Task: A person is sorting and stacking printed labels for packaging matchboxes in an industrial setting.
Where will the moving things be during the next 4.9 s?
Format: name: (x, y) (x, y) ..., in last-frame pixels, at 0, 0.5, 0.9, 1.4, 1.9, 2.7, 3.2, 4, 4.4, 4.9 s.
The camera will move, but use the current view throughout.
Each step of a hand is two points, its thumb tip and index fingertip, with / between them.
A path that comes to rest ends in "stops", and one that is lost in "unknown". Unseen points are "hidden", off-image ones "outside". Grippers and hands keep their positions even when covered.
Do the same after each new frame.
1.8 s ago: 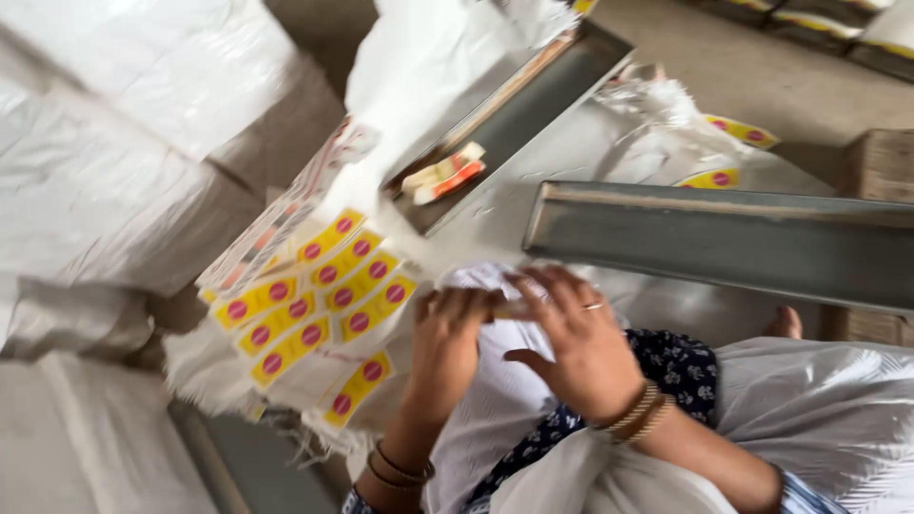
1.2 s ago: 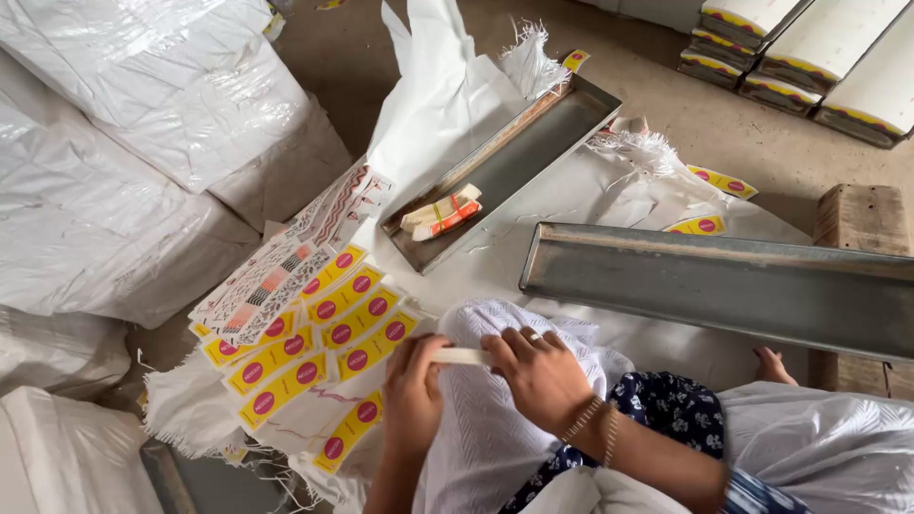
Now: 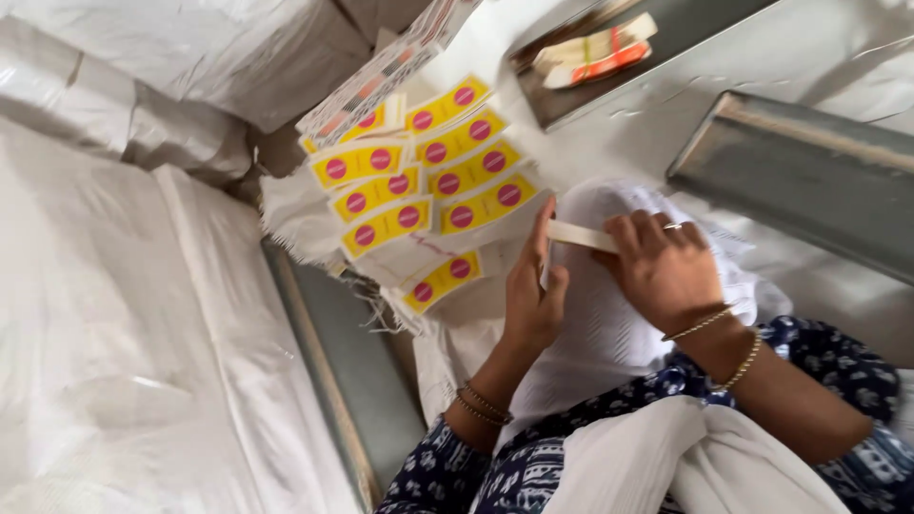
thin stack of yellow labels: (588, 237) (569, 236) (778, 138) (734, 113) (694, 118) (676, 136) stops
left hand: (547, 257)/(531, 204) (560, 232)/(559, 219) (722, 44)/(714, 3) (702, 72)/(706, 66) (692, 116)/(726, 74) (713, 319)/(696, 307) (643, 152)/(676, 149) (534, 192)/(526, 173) (491, 248)/(465, 203) (498, 236)/(480, 201)
right hand: (595, 255)/(617, 229) (598, 255)/(603, 221) (781, 149)/(793, 149) (720, 131)/(732, 132) (683, 141)/(704, 122) (793, 420)/(805, 366) outside (816, 322)/(835, 327) unknown

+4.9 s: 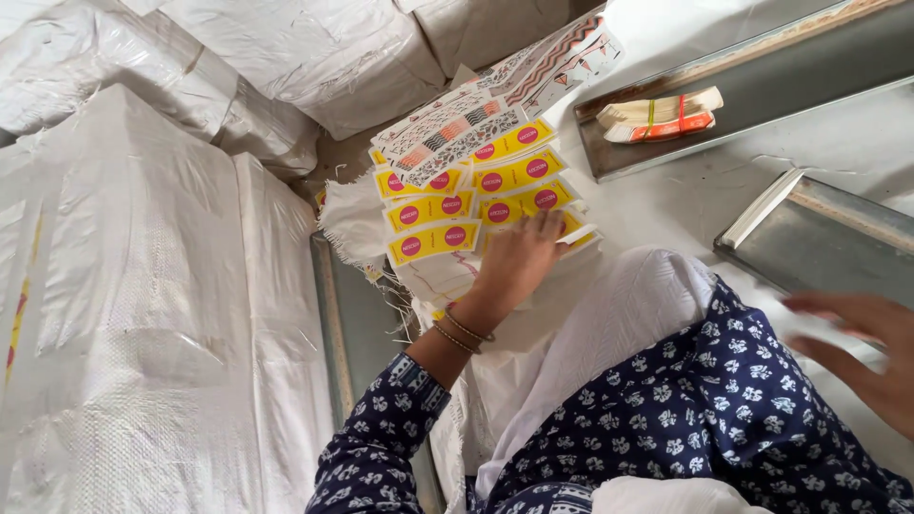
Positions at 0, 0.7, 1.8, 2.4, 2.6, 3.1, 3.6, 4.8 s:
thick stack of yellow labels: (507, 143) (507, 143) (531, 148) (529, 121) (527, 136) (506, 141) (516, 127) hidden
patterned printed paper sheet: (497, 97) (497, 97) (497, 97) (505, 87) (460, 77) (458, 71) (444, 65) (426, 59)
left hand: (564, 249)/(555, 213) (540, 160)/(544, 147) (569, 137)/(541, 128) (548, 97)/(544, 91) (514, 71)/(528, 56) (483, 81)/(477, 96) (467, 72)/(470, 96) (454, 63)/(448, 111)

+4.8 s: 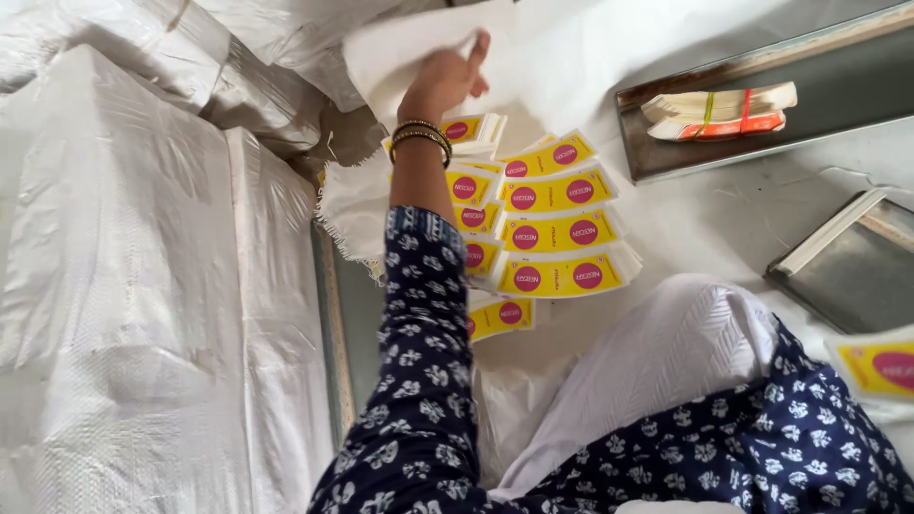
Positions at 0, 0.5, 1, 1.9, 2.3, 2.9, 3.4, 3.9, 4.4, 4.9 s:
thick stack of yellow labels: hidden hidden (822, 454) (731, 456) (747, 476) (766, 464) outside outside (911, 282) outside
thick stack of yellow labels: (454, 133) (463, 156) (462, 168) stops
patterned printed paper sheet: (457, 43) (556, 97) stops
left hand: (491, 44)/(482, 100) (487, 164)/(489, 141) (483, 108)/(476, 113) (688, 431)/(677, 359) (632, 438)/(651, 352) (712, 431)/(712, 369) (894, 286)/(892, 201) (842, 254)/(859, 227) (819, 269)/(865, 239) (780, 305)/(875, 252)

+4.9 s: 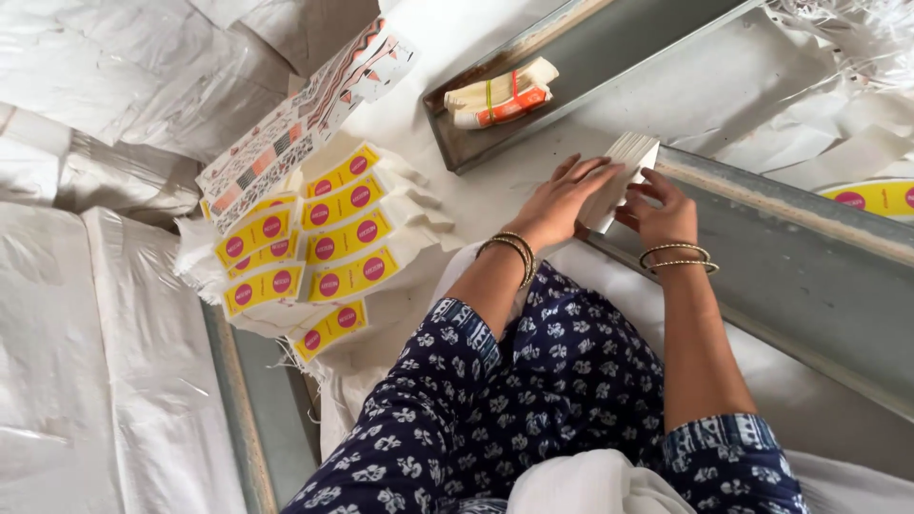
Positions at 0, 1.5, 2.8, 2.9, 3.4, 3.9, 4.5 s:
thick stack of yellow labels: (624, 178) (644, 171) (639, 178) stops
thick stack of yellow labels: (267, 203) (267, 203) (267, 203) (267, 203) (255, 199) (254, 203) (185, 158)
left hand: (577, 231)/(620, 162) (585, 218)/(643, 154) (267, 197)/(249, 165) (272, 181)/(253, 161) (281, 206)/(269, 178) (281, 221)/(272, 174) (210, 146)/(206, 156)
right hand: (628, 193)/(640, 168) (626, 205)/(666, 161) (451, 261)/(439, 218) (363, 288)/(347, 250) (282, 280)/(269, 229) stops

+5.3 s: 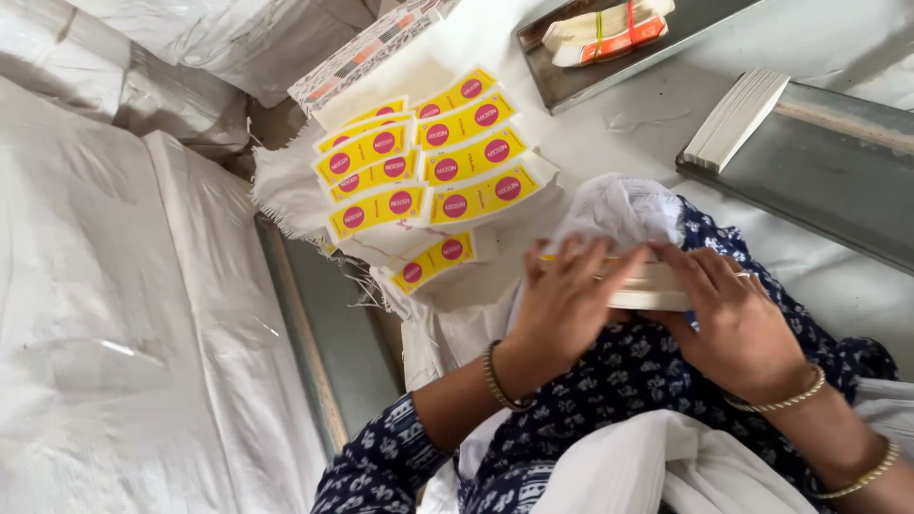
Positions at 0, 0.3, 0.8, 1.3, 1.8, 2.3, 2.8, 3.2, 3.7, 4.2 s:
thick stack of yellow labels: (636, 283) (627, 268) (618, 262) (641, 276) (648, 278) (648, 272) (626, 247) (626, 250) stops
left hand: (614, 290)/(638, 244) (592, 279)/(612, 236) (521, 271)/(538, 227) (630, 234)/(617, 189) (625, 234)/(620, 201) (585, 272)/(614, 226) (557, 244)/(552, 196) (543, 258)/(551, 209) (649, 210)/(632, 165) (617, 200)/(617, 186)
right hand: (651, 322)/(657, 240) (615, 306)/(628, 222) (611, 294)/(633, 232) (629, 311)/(648, 241) (661, 289)/(671, 223) (652, 301)/(675, 246) (619, 274)/(648, 221) (614, 274)/(646, 227) (613, 286)/(654, 233) (605, 280)/(655, 234)

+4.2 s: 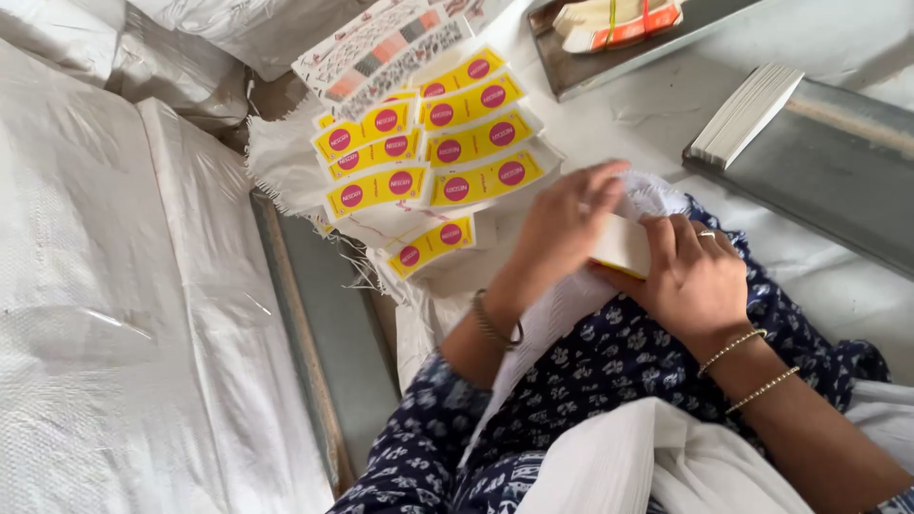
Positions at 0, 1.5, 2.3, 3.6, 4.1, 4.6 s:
thick stack of yellow labels: (624, 247) (782, 122) (796, 122) (804, 111) (791, 114) (742, 106)
left hand: (611, 191)/(612, 176) (727, 161)/(763, 101) (714, 163)/(765, 102) (722, 176)/(779, 85) (737, 146)/(775, 110) (472, 176)/(453, 117)
right hand: (597, 272)/(649, 226) (776, 140)/(813, 137) (764, 163)/(811, 112) (779, 166)/(818, 121) (753, 178)/(822, 115) unknown

